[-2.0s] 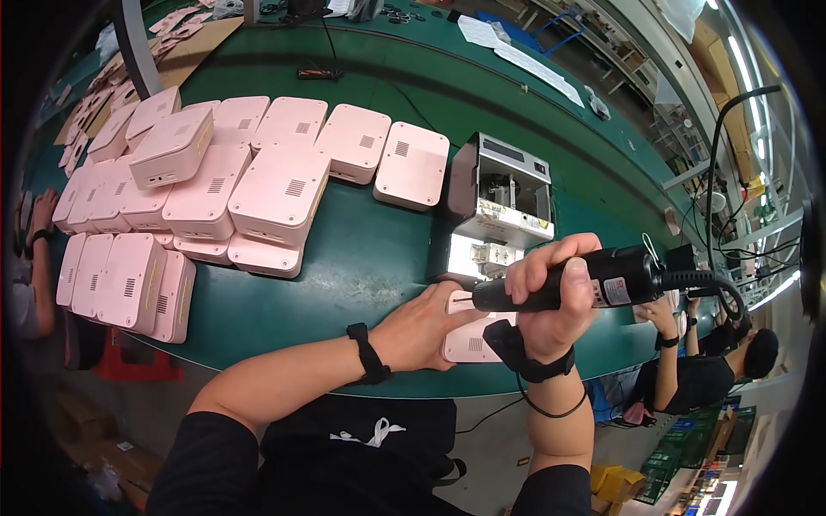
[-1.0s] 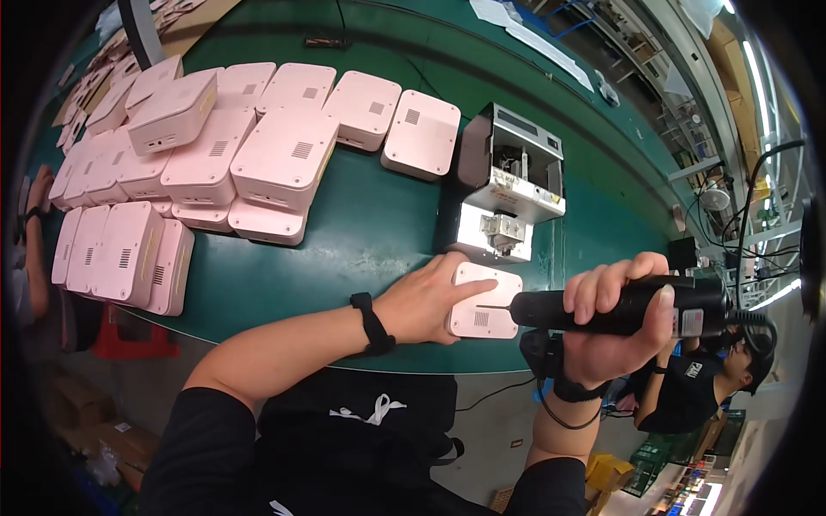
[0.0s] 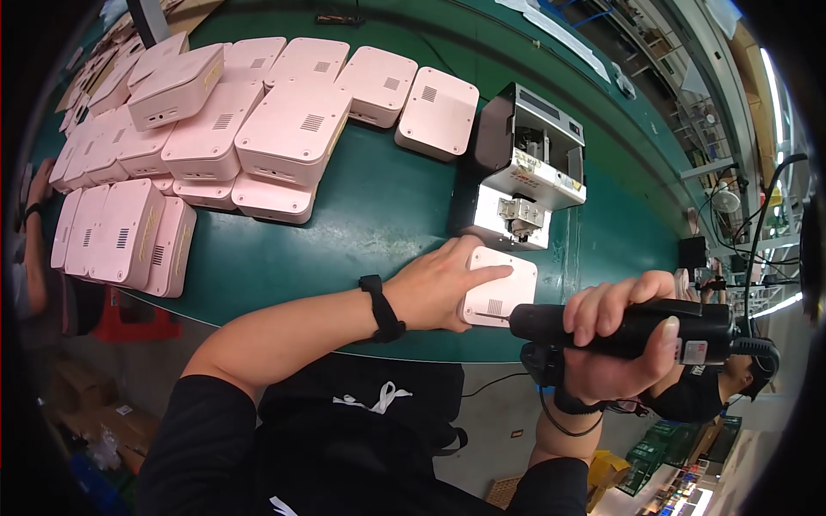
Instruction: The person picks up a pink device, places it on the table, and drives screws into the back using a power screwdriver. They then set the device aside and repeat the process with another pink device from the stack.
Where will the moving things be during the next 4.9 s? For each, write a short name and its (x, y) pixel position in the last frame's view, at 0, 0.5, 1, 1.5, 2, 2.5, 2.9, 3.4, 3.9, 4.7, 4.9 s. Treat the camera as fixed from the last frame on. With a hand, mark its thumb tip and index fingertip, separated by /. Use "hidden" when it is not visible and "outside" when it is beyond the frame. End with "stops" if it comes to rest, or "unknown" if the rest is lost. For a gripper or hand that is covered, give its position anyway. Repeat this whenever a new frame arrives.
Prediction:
black power screwdriver: (622, 329) (593, 343) (642, 228) (621, 321) (596, 329) (643, 289) (631, 242) (629, 314) (608, 306) (598, 394) (614, 403)
pink plastic device: (498, 288) (500, 286) (475, 287) (465, 272) (467, 272) (469, 277) (466, 276) (467, 272) (466, 272) (602, 271) (656, 277)
left hand: (466, 318)/(509, 271) (466, 318)/(508, 270) (429, 318)/(476, 267) (426, 309)/(469, 254) (427, 306)/(472, 253) (429, 314)/(475, 260) (426, 309)/(470, 254) (424, 306)/(467, 251) (422, 305)/(466, 251) (586, 254)/(575, 263) (592, 306)/(586, 279)
right hand: (682, 324)/(645, 289) (621, 349)/(595, 306) (675, 206)/(653, 195) (667, 316)/(632, 285) (612, 338)/(588, 298) (680, 270)/(651, 251) (664, 213)/(641, 207) (659, 296)/(635, 280) (639, 309)/(609, 286) (606, 405)/(603, 375) (634, 407)/(627, 380)

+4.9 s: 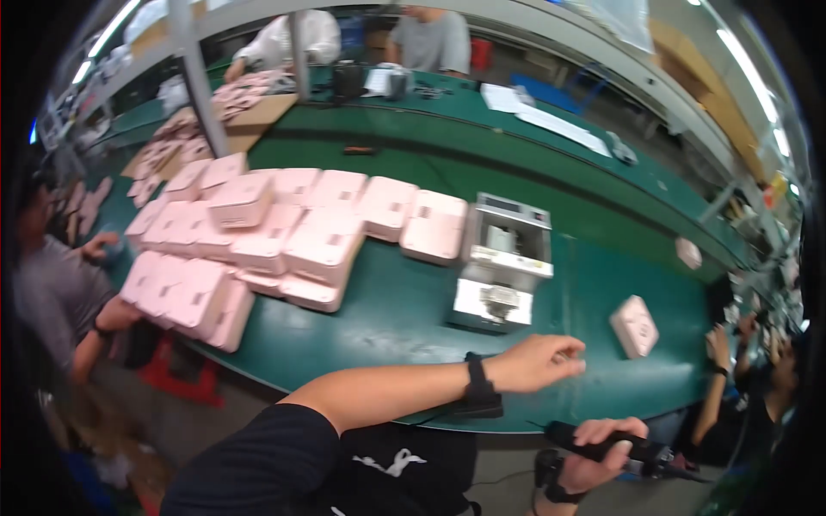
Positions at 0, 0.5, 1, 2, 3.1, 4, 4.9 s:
black power screwdriver: (607, 448) (582, 367) (594, 385) (576, 275) (574, 312) (568, 285) (545, 293)
pink plastic device: (323, 244) (323, 244) (343, 266) (452, 357) stops
left hand: (577, 364)/(574, 343) (336, 302)/(323, 250) (339, 320)/(354, 280) (423, 398)/(452, 345) (429, 396)/(455, 346) (427, 392)/(462, 349) (427, 393)/(466, 352)
right hand: (626, 447)/(621, 424) (591, 348)/(595, 341) (611, 367)/(612, 361) (590, 240)/(581, 245) (579, 285)/(574, 290) (575, 250)/(568, 251) (535, 277)/(531, 275)

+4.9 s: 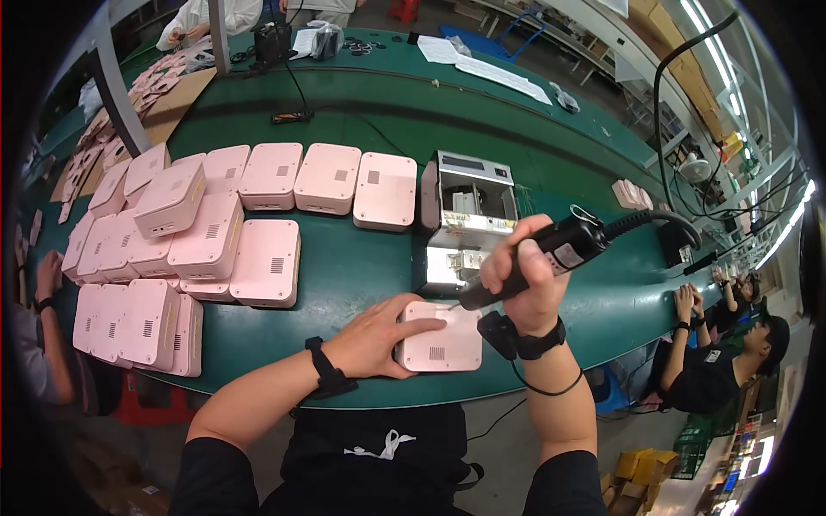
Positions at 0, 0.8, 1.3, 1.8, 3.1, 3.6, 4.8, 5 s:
black power screwdriver: (536, 262) (559, 266) (534, 278) (567, 246) (576, 340) (577, 261) (549, 348) (576, 273)
pink plastic device: (439, 337) (462, 331) (458, 332) (446, 330) stops
left hand: (410, 371)/(445, 324) (439, 366)/(470, 320) (438, 366)/(470, 323) (420, 367)/(452, 321) (415, 364)/(449, 317) (422, 367)/(451, 322) stops
right hand: (525, 245)/(517, 242) (577, 233)/(554, 231) (540, 256)/(523, 252) (585, 216)/(568, 212) (602, 327)/(581, 317) (606, 234)/(581, 228) (580, 338)/(557, 316) (610, 247)/(583, 239)

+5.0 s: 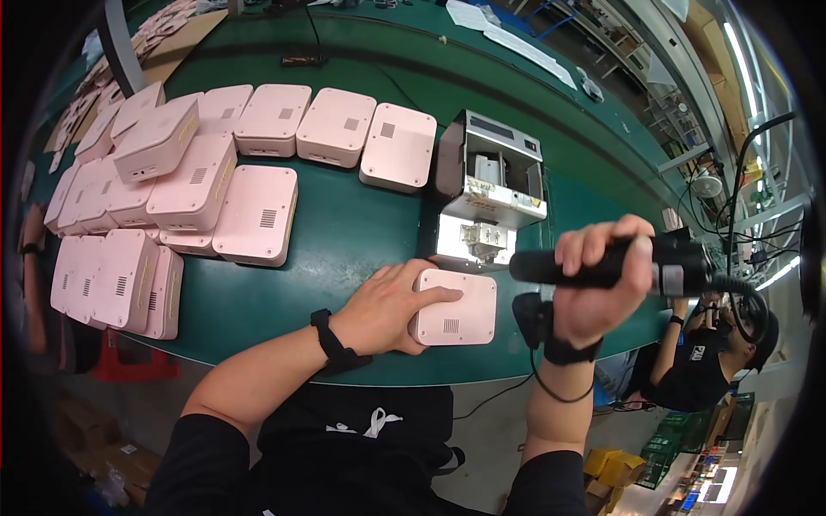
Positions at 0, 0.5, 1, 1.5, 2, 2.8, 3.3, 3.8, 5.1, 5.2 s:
black power screwdriver: (607, 267) (576, 340) (526, 356) (583, 383) (554, 424) (578, 375) (556, 343) (615, 235) (599, 263) (617, 255)
pink plastic device: (454, 307) (451, 304) (449, 303) (454, 305) (524, 331) (636, 257) (636, 257) hidden hidden hidden
pink plastic device: (256, 214) (256, 214) (256, 214) (256, 214) (256, 214) (263, 202) (435, 327) (442, 310) stops
left hand: (418, 344)/(456, 297) (420, 340)/(457, 292) (423, 338)/(457, 290) (425, 342)/(455, 292) (512, 298)/(502, 313) (287, 253)/(271, 191) (393, 368)/(445, 336) (393, 342)/(434, 288) stops
right hand: (648, 246)/(619, 231) (635, 325)/(594, 300) (552, 370)/(533, 326) (636, 411)/(606, 359) (549, 432)/(552, 401) (584, 371)/(585, 349) (536, 335)/(554, 320) (619, 194)/(610, 196) (601, 231)/(596, 230) (619, 220)/(613, 221)

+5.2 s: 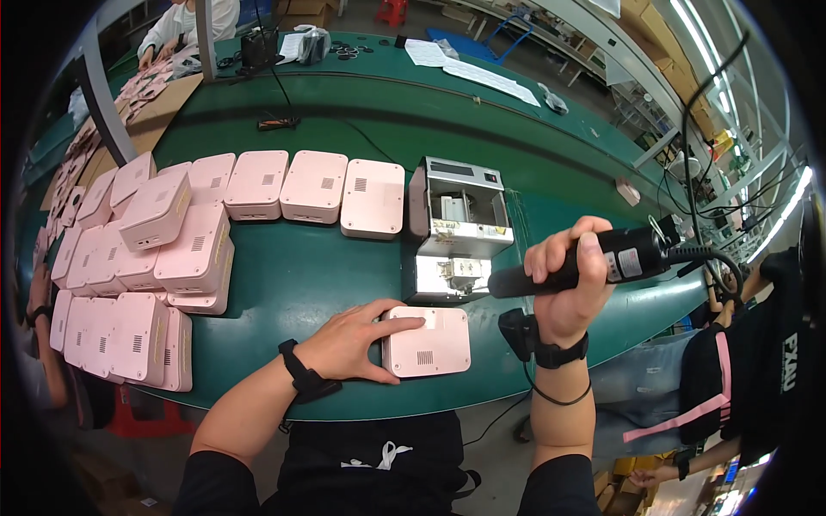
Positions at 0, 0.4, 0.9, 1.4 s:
black power screwdriver: (578, 264) (552, 270) (552, 245) (526, 266)
right hand: (574, 233)/(570, 234) (558, 236)/(544, 234) (565, 210)/(552, 212) (534, 234)/(522, 236)

